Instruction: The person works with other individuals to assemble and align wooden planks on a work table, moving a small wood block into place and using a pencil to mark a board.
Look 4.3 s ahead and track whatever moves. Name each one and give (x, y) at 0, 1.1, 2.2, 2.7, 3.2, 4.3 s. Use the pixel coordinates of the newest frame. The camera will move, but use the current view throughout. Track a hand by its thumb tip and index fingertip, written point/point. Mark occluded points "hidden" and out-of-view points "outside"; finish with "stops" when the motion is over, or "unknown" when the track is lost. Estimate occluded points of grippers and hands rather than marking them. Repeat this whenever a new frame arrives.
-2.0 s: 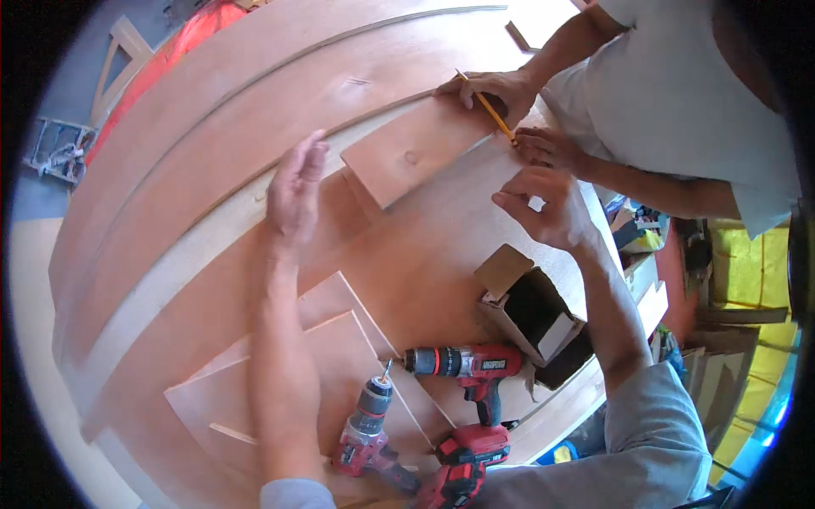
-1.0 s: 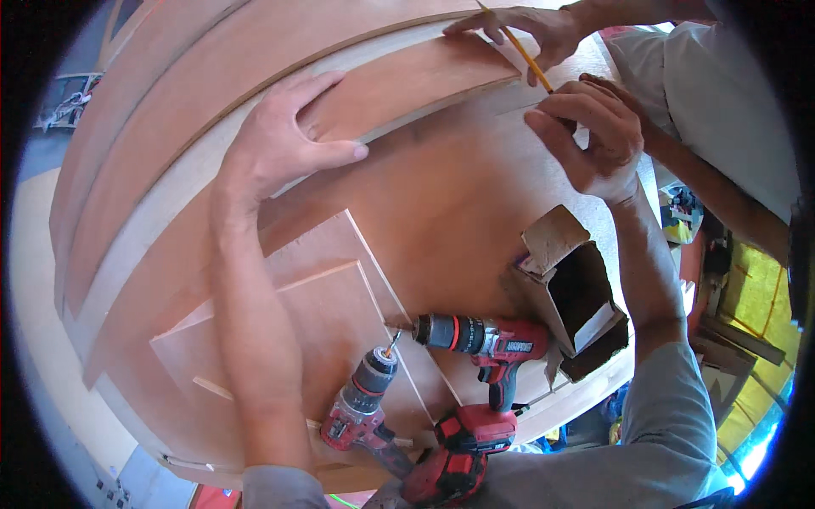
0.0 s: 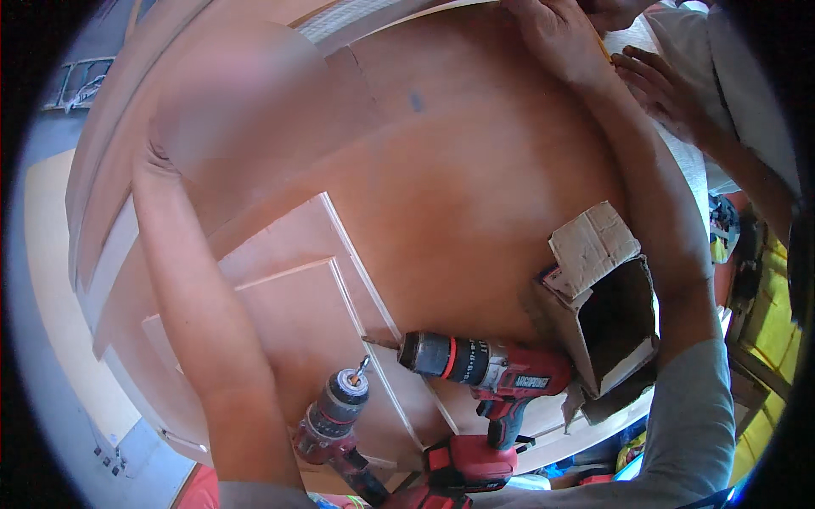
short rectangular wood block: (363, 10) (380, 64) (391, 70) (405, 69) stops
left hand: (256, 72)/(289, 60) (323, 140)/(318, 51) (332, 157)/(332, 49) (325, 160)/(331, 50) (322, 158)/(329, 50) (323, 159)/(323, 51)
right hand: outside (499, 53)/outside (520, 82)/outside (526, 85)/outside (527, 85)/outside (483, 26)/outside

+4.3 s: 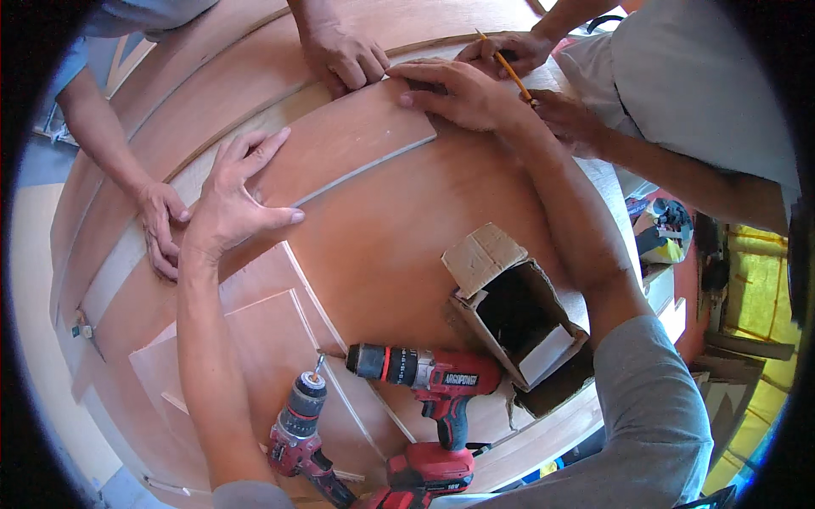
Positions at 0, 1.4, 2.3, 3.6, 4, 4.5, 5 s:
short rectangular wood block: (341, 145) (338, 138) (334, 139) (335, 139) (331, 141) (311, 147) (358, 139)
left hand: (285, 216)/(283, 129) (270, 144)/(258, 144) (274, 135)/(255, 152) (279, 133)/(265, 143) (281, 124)/(269, 126) (298, 116)/(277, 116) (289, 131)/(278, 141)
right hand: (402, 99)/(392, 68) (407, 95)/(401, 65) (400, 92)/(392, 63) (408, 84)/(401, 67) (390, 132)/(371, 106) (361, 355)/(350, 331) (422, 82)/(419, 71)

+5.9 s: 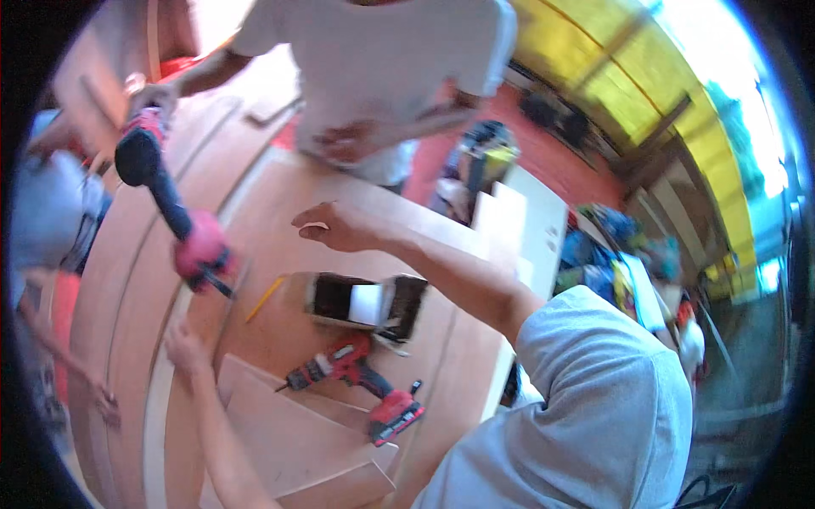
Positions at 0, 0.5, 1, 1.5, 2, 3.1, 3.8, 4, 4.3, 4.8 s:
short rectangular wood block: (211, 308) (194, 287) hidden hidden hidden (207, 304) stops
left hand: (189, 317)/(183, 321) (175, 308)/(167, 308) (250, 275)/(244, 273) (313, 261)/(307, 258) (308, 258)/(302, 253) unknown
right hand: (311, 234)/(305, 223) (444, 310)/(453, 286) (423, 304)/(440, 283) (416, 305)/(440, 281) (414, 304)/(438, 279) (434, 302)/(441, 283) (545, 454)/(535, 461) (547, 462)/(533, 470) (525, 475)/(513, 477) (499, 502)/(491, 502)

